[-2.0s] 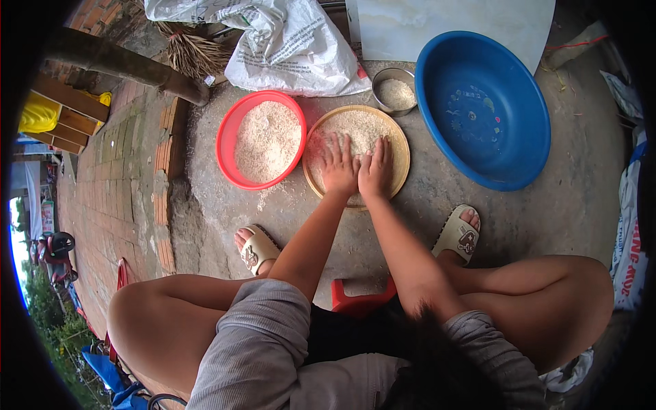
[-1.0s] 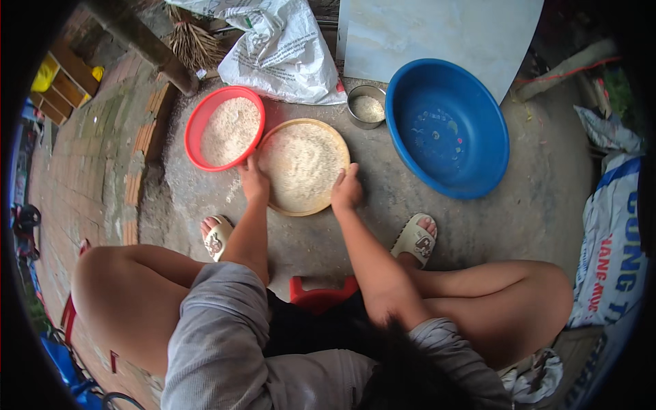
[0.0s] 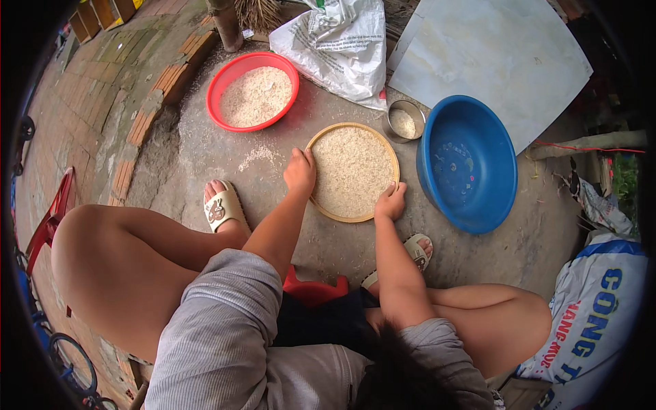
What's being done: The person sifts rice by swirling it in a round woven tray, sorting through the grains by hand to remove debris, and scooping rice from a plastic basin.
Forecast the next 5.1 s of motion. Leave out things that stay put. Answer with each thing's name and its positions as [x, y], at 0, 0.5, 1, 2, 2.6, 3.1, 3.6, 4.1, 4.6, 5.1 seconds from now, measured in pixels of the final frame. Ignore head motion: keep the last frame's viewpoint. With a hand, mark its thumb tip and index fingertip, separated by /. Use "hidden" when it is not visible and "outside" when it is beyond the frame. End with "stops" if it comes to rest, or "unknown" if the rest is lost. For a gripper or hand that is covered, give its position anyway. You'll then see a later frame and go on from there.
round woven tray of rice: [352, 172] [342, 171] stops
left hand: [307, 151]/[299, 158] [313, 150]/[308, 134] [351, 176]/[354, 168] [347, 161]/[347, 159] [347, 162]/[346, 158] [363, 157]/[363, 147] [349, 172]/[354, 152] unknown
right hand: [394, 183]/[397, 185] [383, 181]/[386, 185] [383, 181]/[385, 185] [377, 164]/[368, 162] [378, 164]/[373, 171] [379, 164]/[372, 165] [378, 164]/[375, 172] [417, 119]/[406, 120] [371, 173]/[385, 161] [381, 185]/[385, 182]

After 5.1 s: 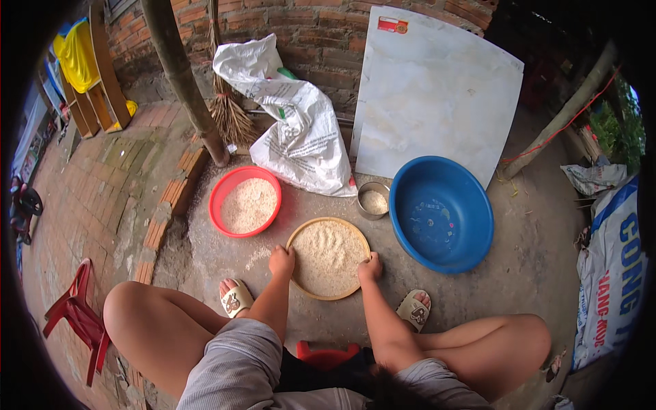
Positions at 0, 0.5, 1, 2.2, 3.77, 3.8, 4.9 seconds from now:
round woven tray of rice: [328, 258] [333, 193] [350, 146] [357, 162] [335, 153] [326, 153] [317, 156]
left hand: [291, 248]/[283, 252] [298, 163]/[288, 169] [280, 122]/[281, 131] [299, 142]/[298, 153] [280, 127]/[282, 134] [276, 129]/[278, 136] [266, 132]/[268, 139]
right hand: [369, 259]/[372, 255] [387, 195]/[393, 198] [417, 121]/[413, 137] [406, 144]/[402, 153] [390, 135]/[385, 145] [386, 137]/[382, 147] [378, 142]/[375, 149]

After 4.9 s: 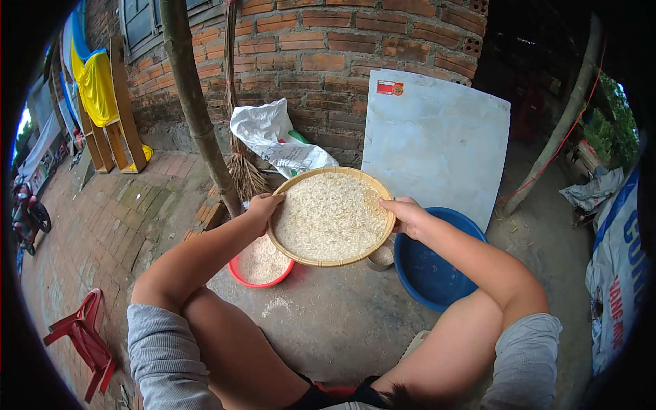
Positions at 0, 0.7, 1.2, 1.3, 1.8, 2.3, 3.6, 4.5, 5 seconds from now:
round woven tray of rice: [331, 216] [350, 219] [345, 216] [363, 217] [357, 218] [350, 217] [328, 217] [345, 216] [345, 218]
left hand: [286, 195]/[287, 200] [298, 200]/[298, 206] [296, 194]/[296, 201] [311, 196]/[311, 203] [307, 200]/[307, 206] [297, 196]/[298, 202] [281, 196]/[282, 203] [295, 196]/[295, 202] [292, 201]/[293, 206]
right hand: [383, 201]/[381, 207] [394, 200]/[393, 207] [393, 203]/[390, 209] [405, 199]/[401, 206] [401, 199]/[397, 205] [396, 199]/[391, 204] [381, 203]/[377, 206] [392, 201]/[386, 204] [391, 201]/[387, 206]

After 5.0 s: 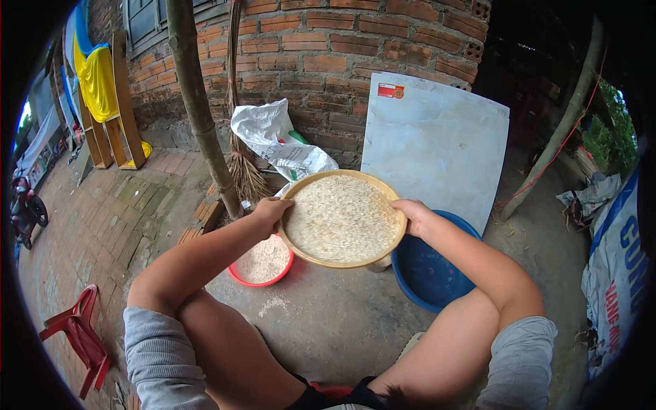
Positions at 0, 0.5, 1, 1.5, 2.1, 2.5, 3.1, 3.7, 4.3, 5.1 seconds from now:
round woven tray of rice: [342, 218] [350, 218] [365, 217] [364, 217] [325, 221] [345, 224] [327, 231] [394, 198] [441, 202] [431, 198]
left hand: [290, 201]/[291, 207] [299, 199]/[299, 205] [312, 196]/[311, 204] [314, 196]/[313, 202] [282, 204]/[283, 212] [294, 207]/[293, 214] [357, 221]/[358, 197] [399, 216]/[401, 214] [394, 195]/[396, 192] [349, 183]/[343, 188]
right hand: [389, 203]/[384, 207] [396, 203]/[390, 207] [409, 199]/[405, 205] [406, 203]/[402, 208] [378, 209]/[373, 214] [389, 200]/[382, 207] [378, 204]/[374, 212] [440, 195]/[436, 205] [479, 209]/[473, 219] [472, 207]/[465, 213]

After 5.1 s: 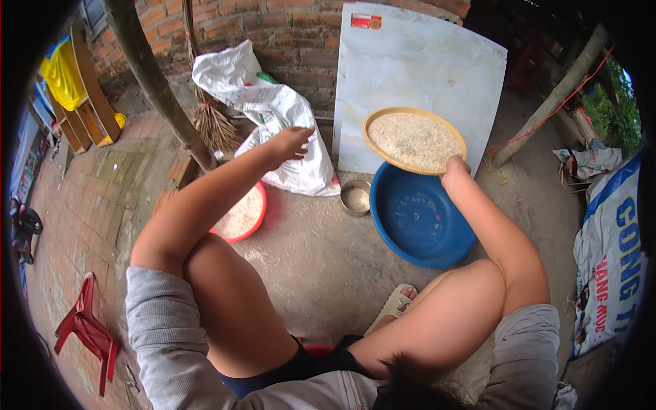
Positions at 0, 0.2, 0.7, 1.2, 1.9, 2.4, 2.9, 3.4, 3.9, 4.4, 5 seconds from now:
round woven tray of rice: [415, 140] [377, 137] [351, 143] [343, 141] [338, 140] [321, 140] [358, 137] [316, 138] [331, 134] [303, 147] [367, 145]
left hand: [316, 126]/[312, 131] [283, 110]/[287, 121] [283, 128]/[289, 118] [276, 123]/[280, 108] [266, 119]/[266, 108] [260, 114]/[267, 100] [277, 111]/[276, 98] [254, 113]/[260, 100] [257, 111]/[263, 100] [285, 124]/[284, 108] [351, 135]/[357, 129]
right hand: [461, 153]/[454, 159] [427, 135]/[420, 141] [412, 130]/[398, 131] [413, 134]/[399, 133] [408, 131]/[391, 130] [416, 128]/[400, 127] [426, 125]/[404, 123] [403, 132]/[389, 129] [408, 127]/[390, 126] [373, 140]/[358, 139] [418, 166]/[412, 158]

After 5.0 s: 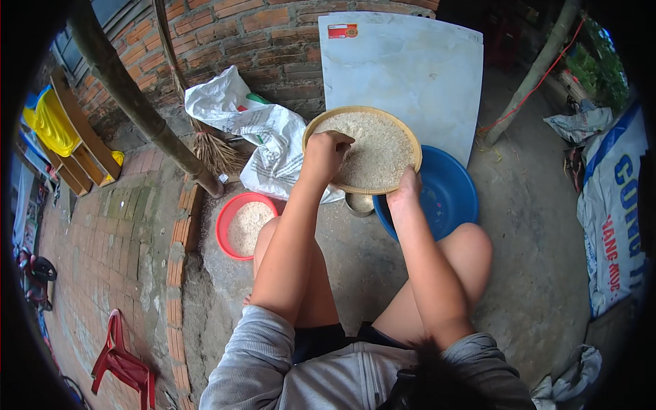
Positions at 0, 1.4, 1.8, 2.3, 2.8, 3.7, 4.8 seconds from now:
round woven tray of rice: [362, 150] [327, 148] [281, 167] [341, 164] [343, 165] [347, 154] [328, 159]
left hand: [347, 146]/[352, 140] [258, 129]/[276, 130] [209, 162]/[221, 159] [260, 152]/[271, 147] [272, 145]/[288, 145] [274, 145]/[283, 133] [260, 140]/[267, 131]
right hand: [411, 162]/[405, 155] [396, 126]/[378, 126] [349, 134]/[334, 135] [399, 134]/[380, 132] [420, 143]/[410, 133] [420, 137]/[413, 126] [405, 143]/[400, 132]

